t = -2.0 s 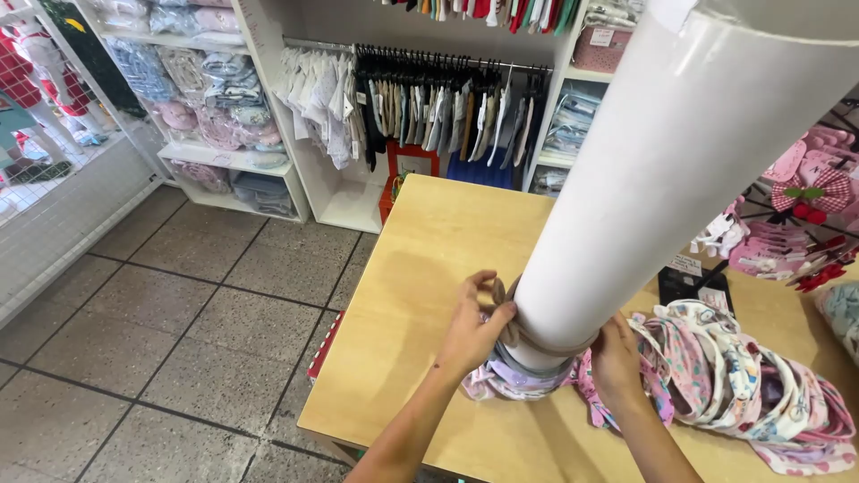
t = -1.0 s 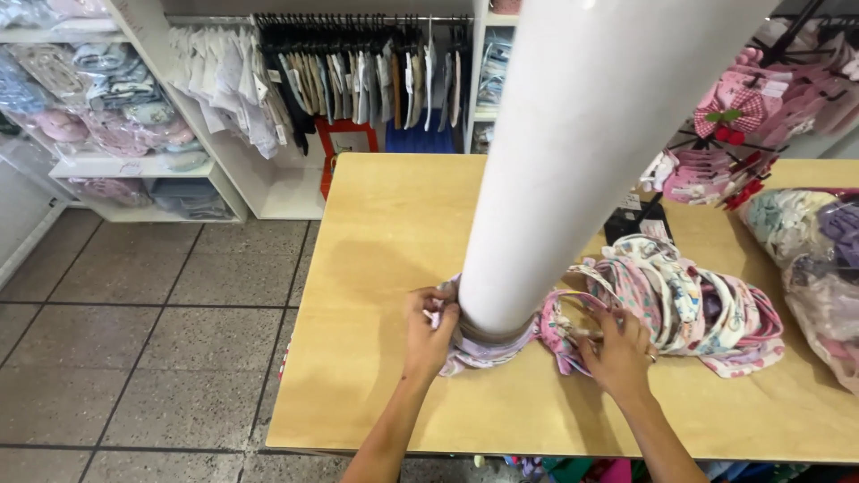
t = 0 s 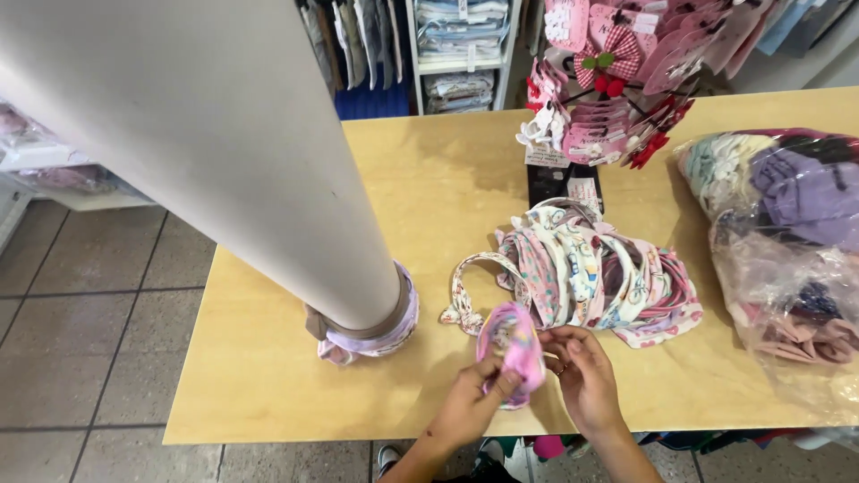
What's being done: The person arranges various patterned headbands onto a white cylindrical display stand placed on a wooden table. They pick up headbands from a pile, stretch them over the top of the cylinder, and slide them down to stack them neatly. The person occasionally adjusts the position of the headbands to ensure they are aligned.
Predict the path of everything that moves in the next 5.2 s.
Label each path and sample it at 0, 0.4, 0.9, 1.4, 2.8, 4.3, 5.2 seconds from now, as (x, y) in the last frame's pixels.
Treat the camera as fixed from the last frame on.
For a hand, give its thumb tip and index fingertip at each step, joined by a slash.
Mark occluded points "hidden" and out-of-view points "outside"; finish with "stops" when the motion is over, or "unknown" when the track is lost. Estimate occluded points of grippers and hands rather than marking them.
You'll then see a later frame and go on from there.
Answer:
bright pink patterned headband: (511, 352) (490, 365) (433, 394) (386, 432) hidden hidden (205, 333)
left hand: (517, 376)/(524, 374) (472, 352)/(469, 308) (402, 361)/(474, 355) (375, 377)/(432, 384) unknown
right hand: (569, 344)/(556, 335) (534, 388)/(493, 390) (464, 419)/(445, 397) (439, 472)/(418, 446) unknown

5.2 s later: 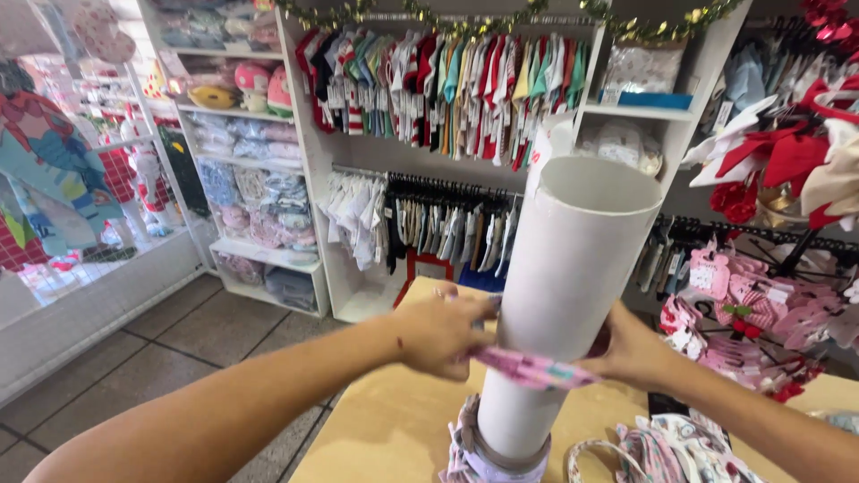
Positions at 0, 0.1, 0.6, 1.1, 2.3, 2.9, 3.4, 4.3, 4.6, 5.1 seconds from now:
bright pink patterned headband: (530, 366) (513, 403) (469, 411) stops
white headband with small red floral print: (597, 460) (597, 460) (597, 460) (610, 479) (819, 419) (585, 169) (570, 136) (565, 233) (523, 350) (517, 379)
left hand: (464, 365)/(495, 345) (456, 393)/(488, 389) (443, 403)/(435, 376) (454, 442)/(448, 407) (801, 453)/(811, 450) (556, 81)/(524, 32) (501, 125)/(533, 134) (534, 256)/(527, 210) (507, 329)/(520, 296) (485, 347)/(488, 331)
right hand: (573, 378)/(585, 300) (557, 423)/(562, 342) (620, 409)/(584, 395) outside (713, 475)/(697, 426) (662, 194)/(620, 139) (638, 192)/(594, 137) (629, 256)/(596, 139) (559, 359)/(584, 268) (556, 399)/(571, 328)

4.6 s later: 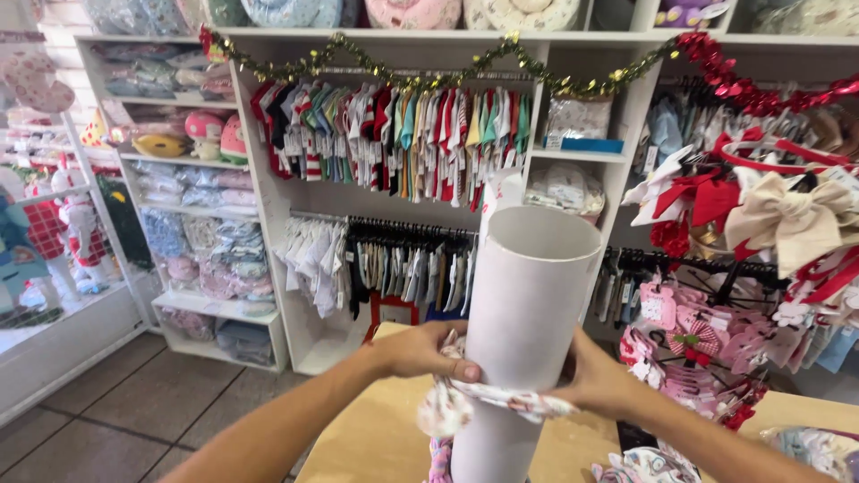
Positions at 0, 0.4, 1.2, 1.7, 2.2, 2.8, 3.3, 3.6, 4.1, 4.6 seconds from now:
white headband with small red floral print: (494, 400) (488, 428) (397, 476) (360, 456) (365, 442) (399, 462) (467, 440) stops
pale pink headband with teal spots: outside outside outside outside outside outside outside (591, 467) (709, 480) (693, 469)
left hand: (476, 375)/(486, 337) (456, 392)/(458, 375) (436, 450)/(446, 436) (437, 464)/(451, 444) (445, 469)/(453, 452) (452, 482)/(453, 470) outside outside (635, 446)/(659, 421) (638, 453)/(653, 411)
right hand: (529, 400)/(544, 305) (530, 441)/(537, 365) (555, 461)/(546, 443) outside/(543, 475) outside outside outside outside (718, 449)/(710, 481) (717, 456)/(719, 443)

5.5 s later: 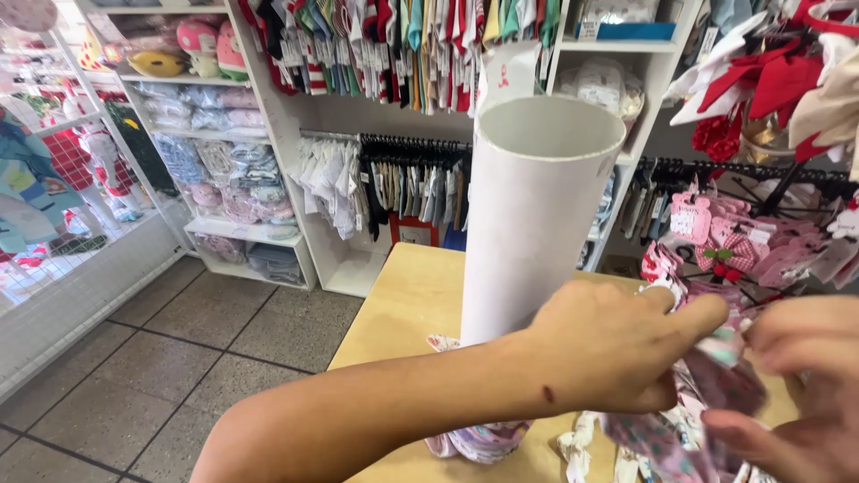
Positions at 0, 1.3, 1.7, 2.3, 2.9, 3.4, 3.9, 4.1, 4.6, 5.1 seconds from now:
pale pink headband with teal spots: (687, 402) (728, 341) (708, 262) (672, 127) (559, 94) (571, 157) (535, 272) (506, 340) (481, 419) (483, 418)
left hand: (673, 388)/(687, 324) (722, 306)/(772, 264) (733, 188)/(748, 135) (580, 130)/(571, 65) (528, 163)/(447, 147) (519, 231)/(475, 219) (487, 316)/(475, 285) (459, 367)/(479, 326) (449, 359)/(442, 326) (466, 357)/(465, 341)

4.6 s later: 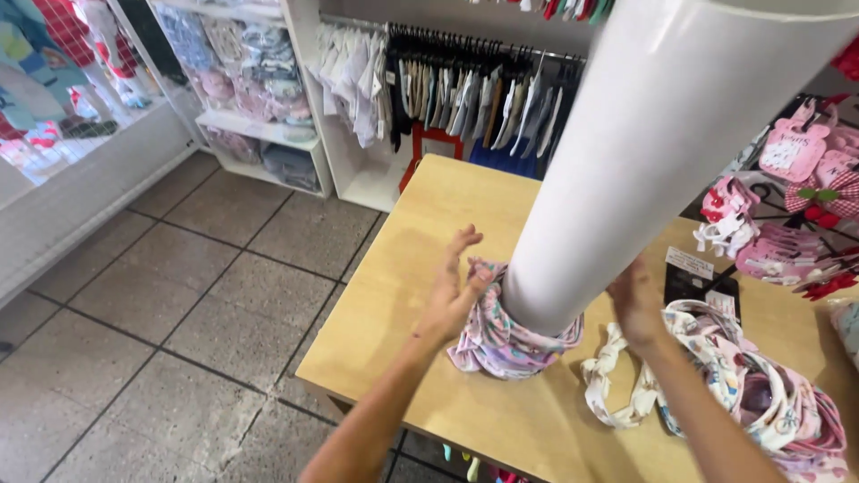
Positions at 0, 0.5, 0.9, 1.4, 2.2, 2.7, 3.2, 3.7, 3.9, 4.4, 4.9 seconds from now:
pale pink headband with teal spots: (517, 335) (512, 333) (500, 320) (475, 300) (501, 367) stops
cream headband with tan print: (617, 380) (617, 380) (617, 380) (617, 380) (620, 375) (626, 429) (664, 424) (757, 393) (817, 370) outside outside
left hand: (490, 274)/(483, 240) (501, 274)/(499, 258) (508, 345)/(501, 267) (483, 300)/(502, 247) (418, 316)/(428, 302) (562, 431)/(563, 423) (633, 417)/(623, 386) (631, 444)/(678, 417) (689, 405)/(662, 371) outside outside/(540, 85)
right hand: (643, 249)/(607, 220) (601, 268)/(575, 248) (605, 281)/(580, 263) (620, 296)/(590, 275) (590, 410)/(607, 389) (657, 415)/(653, 421) (703, 421)/(674, 470) (724, 431)/(679, 350) (789, 380)/(746, 294) (839, 82)/outside outside

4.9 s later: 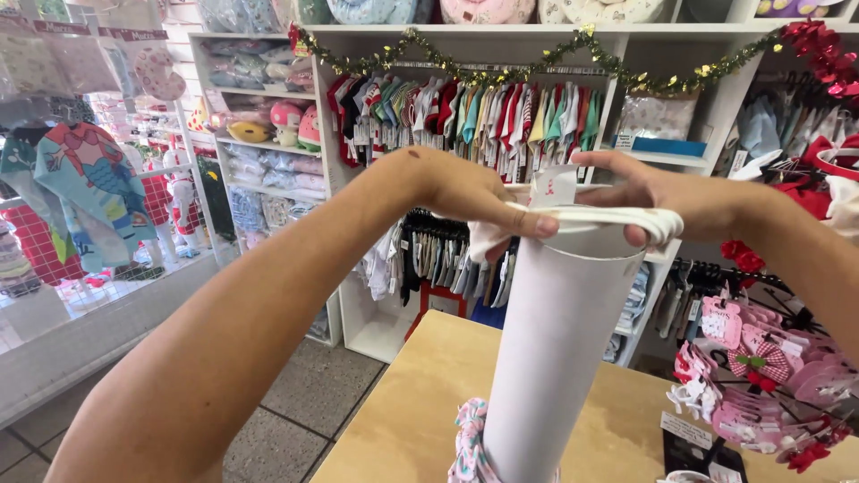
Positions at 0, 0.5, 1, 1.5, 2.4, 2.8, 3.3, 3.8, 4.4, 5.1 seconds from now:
cream headband with tan print: (584, 221) (579, 270) (526, 393) outside outside outside stops
left hand: (550, 225)/(487, 265) (542, 286)/(501, 313) (488, 359)/(509, 328) (467, 454)/(460, 416) (479, 425)/(489, 405) (450, 476)/(448, 443) outside outside outside outside
right hand: (634, 232)/(574, 161) (633, 309)/(589, 194) (603, 387)/(596, 295) (586, 442)/(582, 429) outside/(579, 469) outside outside outside outside outside

